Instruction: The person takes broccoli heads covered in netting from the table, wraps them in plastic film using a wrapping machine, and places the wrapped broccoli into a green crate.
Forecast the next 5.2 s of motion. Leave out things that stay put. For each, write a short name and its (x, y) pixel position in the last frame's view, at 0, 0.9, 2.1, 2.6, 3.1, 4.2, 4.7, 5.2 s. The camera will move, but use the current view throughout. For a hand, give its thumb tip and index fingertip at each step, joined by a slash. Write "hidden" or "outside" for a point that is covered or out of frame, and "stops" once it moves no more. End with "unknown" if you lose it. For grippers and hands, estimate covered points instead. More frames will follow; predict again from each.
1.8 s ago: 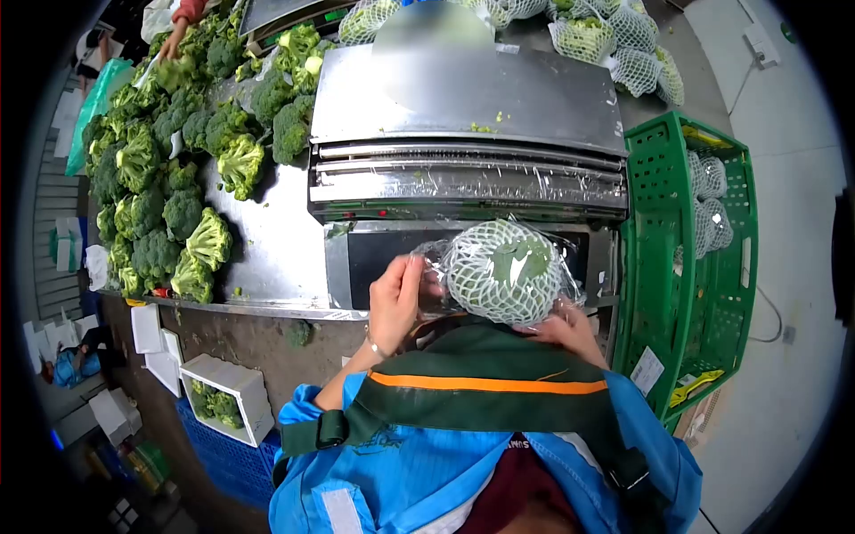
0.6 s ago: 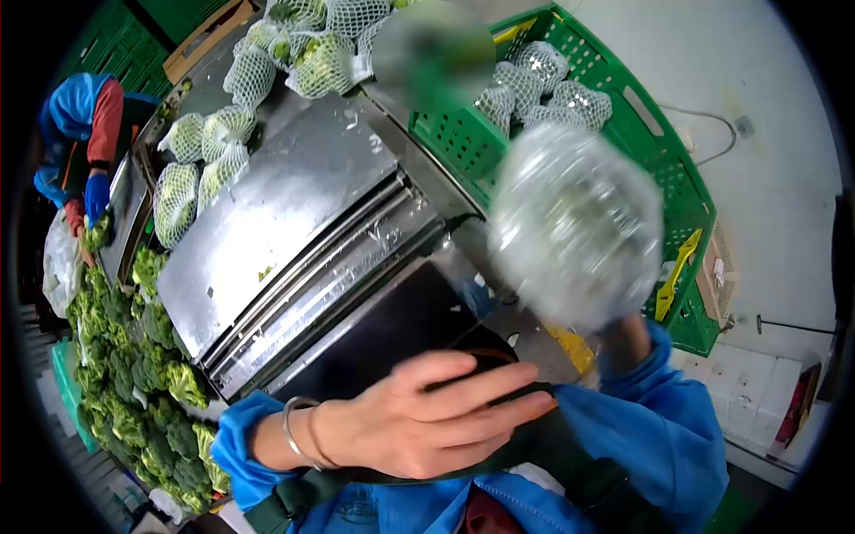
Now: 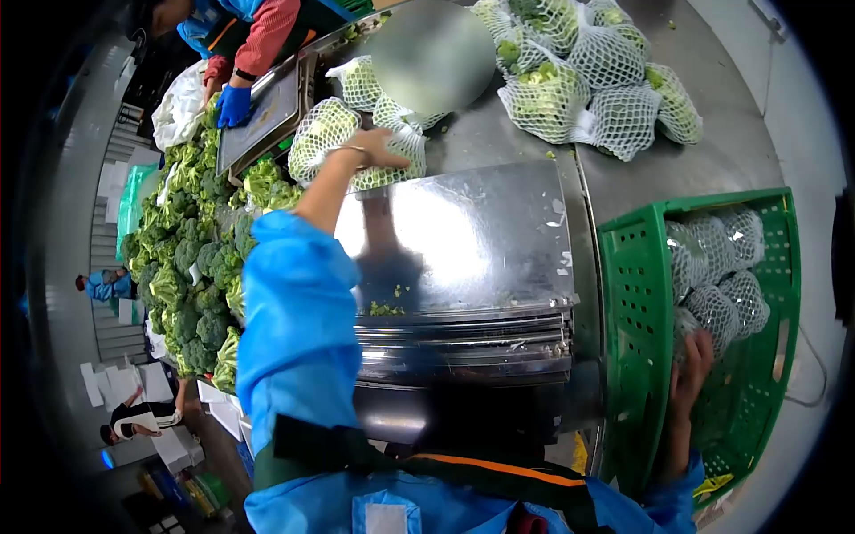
netted broccoli head: (391, 156) (315, 307) (339, 254) (406, 449) (408, 439) (745, 444) (741, 357) (740, 355)
netted broccoli head: (403, 113) (403, 113) (403, 113) (403, 113) (403, 113) (403, 113) (403, 113) (380, 94)
clear plastic film: hidden hidden (343, 306) (368, 391) (350, 430) hidden hidden hidden
left hand: (398, 169)/(385, 130) (301, 268)/(292, 241) (312, 276)/(288, 209) (346, 476)/(359, 409) (318, 414)/(334, 418) outside (411, 99)/(379, 63) (368, 122)/(343, 88)
right hand: (680, 360)/(695, 337) (417, 340)/(424, 297) (387, 261)/(375, 183) (445, 487)/(449, 432) (499, 464)/(486, 467) (752, 463)/(756, 436) (747, 372)/(751, 387) (744, 359)/(761, 368)

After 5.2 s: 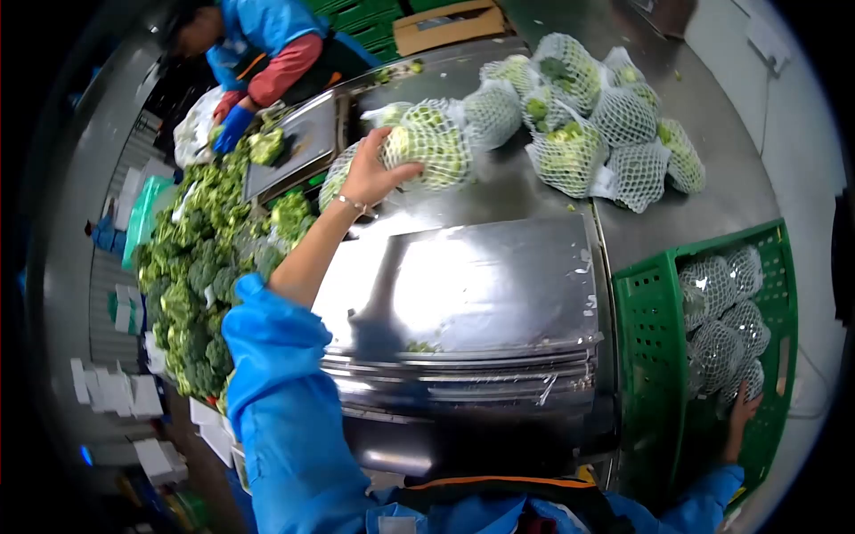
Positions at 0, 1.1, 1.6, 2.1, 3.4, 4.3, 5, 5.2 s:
netted broccoli head: (430, 144) (317, 374) (431, 287) (452, 500) (505, 506) hidden (706, 424) (706, 424)
netted broccoli head: (339, 180) (339, 180) (339, 180) (339, 180) (339, 180) (363, 172) (413, 296) (383, 313)
clear plastic film: hidden (343, 454) (407, 345) (412, 454) hidden hidden hidden hidden
left hand: (418, 170)/(393, 134) (248, 442)/(260, 456) (388, 312)/(384, 239) (367, 530)/(397, 482) (458, 514)/(485, 506) (363, 205)/(359, 156) (414, 385)/(355, 312) (310, 392)/(308, 353)
right hand: (747, 384)/(763, 390) (610, 486)/(611, 491) (462, 316)/(447, 251) outside/(474, 497) outside/(544, 489) (703, 403)/(713, 397) (442, 239)/(458, 220) (482, 237)/(519, 198)

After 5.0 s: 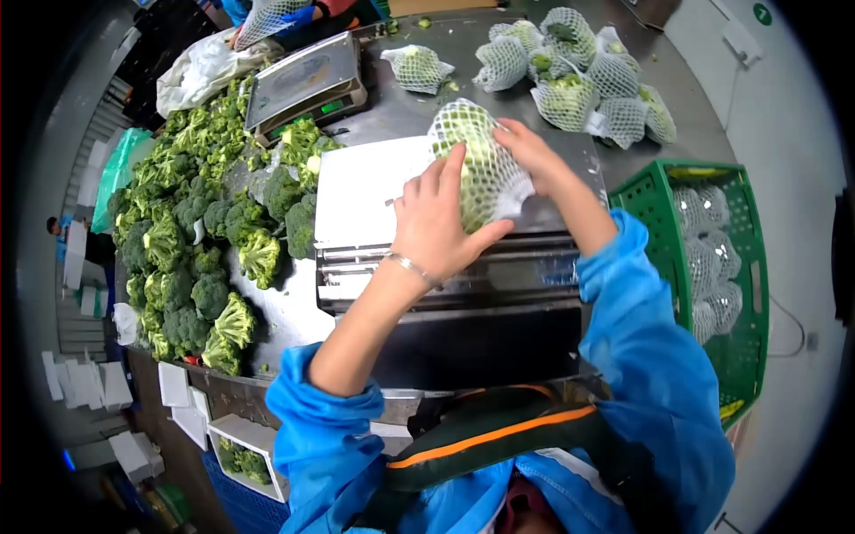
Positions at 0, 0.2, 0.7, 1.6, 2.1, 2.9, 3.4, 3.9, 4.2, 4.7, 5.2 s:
netted broccoli head: (478, 163) (454, 173) (454, 173) (446, 204) (488, 374) (486, 409) (506, 420) (737, 364) (680, 338) hidden hidden
netted broccoli head: hidden (270, 83) (270, 83) (270, 83) (270, 83) (270, 83) (270, 83) (270, 83) (270, 83) (415, 103) (440, 108)
clear plastic film: hidden hidden (455, 295) (455, 231) (490, 331) hidden hidden hidden hidden hidden hidden
left hand: (497, 227)/(456, 147) (398, 232)/(386, 202) (352, 303)/(346, 318) (419, 264)/(429, 160) (395, 365)/(440, 377) (423, 397)/(429, 404) (464, 393)/(479, 394) (592, 230)/(604, 196) (428, 105)/(418, 74) (412, 112)/(410, 92) (419, 95)/(452, 87)
right hand: (493, 127)/(495, 123) (537, 118)/(557, 100) (584, 304)/(587, 315) (501, 250)/(483, 162) (580, 358)/(529, 376) (538, 400)/(541, 400) (541, 446)/(537, 399) (717, 384)/(745, 360) (666, 350)/(683, 341) (678, 313)/(692, 305) (642, 250)/(666, 207)

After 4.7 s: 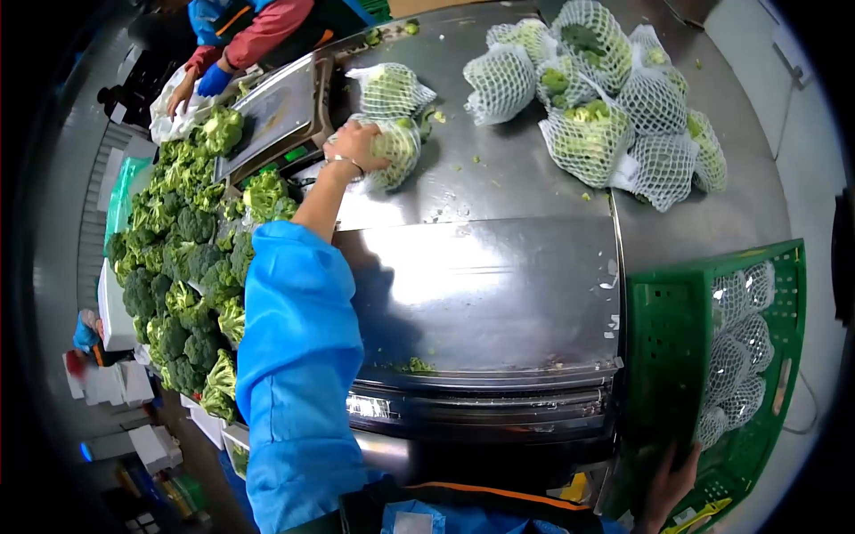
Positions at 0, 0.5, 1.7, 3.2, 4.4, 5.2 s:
netted broccoli head: (385, 151) (289, 322) (377, 365) (438, 499) (494, 533) (727, 455)
clear plastic film: hidden hidden (396, 454) (408, 491) hidden hidden
left hand: (379, 166)/(377, 137) (279, 268)/(318, 257) (311, 441)/(305, 449) (321, 515)/(369, 509) outside/(496, 516) (503, 117)/(465, 50)
right hand: (675, 450)/(696, 438) (616, 473)/(672, 444) (521, 473)/(532, 477) (529, 516)/(494, 505) outside/(532, 527) (735, 436)/(763, 431)

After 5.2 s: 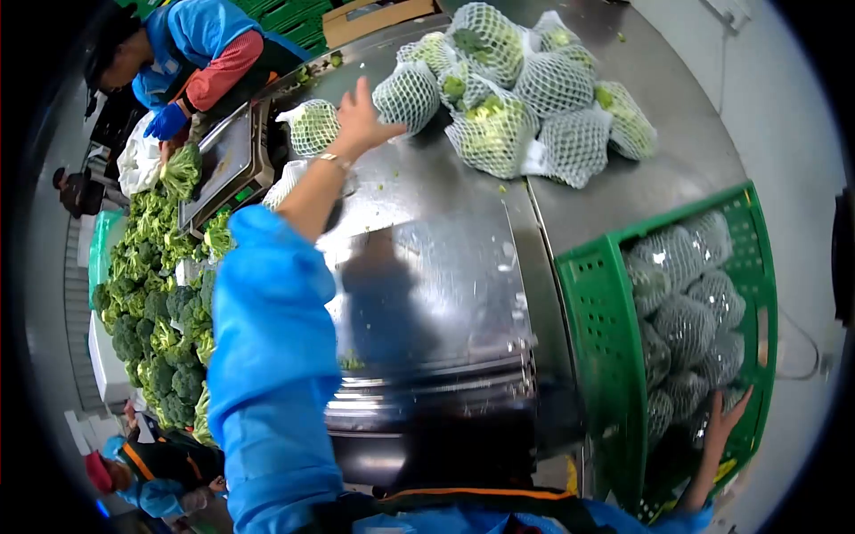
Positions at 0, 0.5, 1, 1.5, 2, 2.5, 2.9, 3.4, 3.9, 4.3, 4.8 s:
netted broccoli head: (407, 96) (381, 103) (319, 325) (319, 323) (319, 323) (323, 382) (416, 471) (390, 515) outside outside (685, 428)
clear plastic film: hidden hidden hidden (330, 439) (286, 310) (334, 405) (376, 415) (348, 496) hidden hidden hidden
left hand: (401, 130)/(360, 78) (366, 145)/(353, 106) (266, 377)/(269, 371) (262, 427)/(265, 435) (214, 306)/(217, 291) (283, 442)/(250, 348) (320, 494)/(356, 491) (314, 480)/(328, 487) (377, 494)/(391, 508) outside/(460, 528) (270, 259)/(257, 226)
right hand: (719, 396)/(752, 385) (625, 422)/(642, 402) (405, 451)/(390, 446) (448, 454)/(460, 460) (398, 261)/(369, 233) (398, 392)/(392, 363) (502, 460)/(498, 455) (494, 501)/(476, 508) outside/(400, 519) outside/(695, 513) (699, 432)/(702, 438)

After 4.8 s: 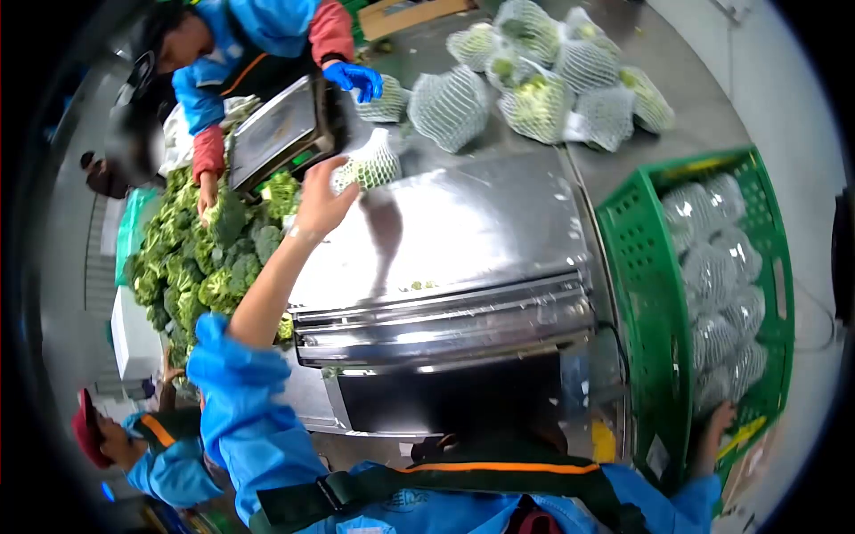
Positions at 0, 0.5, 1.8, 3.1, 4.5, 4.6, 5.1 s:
netted broccoli head: (369, 166) (351, 169) (301, 285) (461, 419) (727, 457) (716, 448) (679, 428)
clear plastic film: hidden hidden (310, 398) (425, 386) hidden hidden hidden
left hand: (354, 187)/(342, 160) (366, 183)/(361, 152) (218, 393)/(227, 409) (370, 454)/(400, 436) (411, 498)/(469, 472) (371, 519)/(436, 509) (554, 529)/(545, 516)
right hand: (727, 392)/(729, 401) (679, 343)/(694, 331) (533, 411)/(552, 418) (525, 442)/(508, 432) (747, 460)/(740, 437) (749, 448)/(733, 436) (707, 383)/(734, 372)

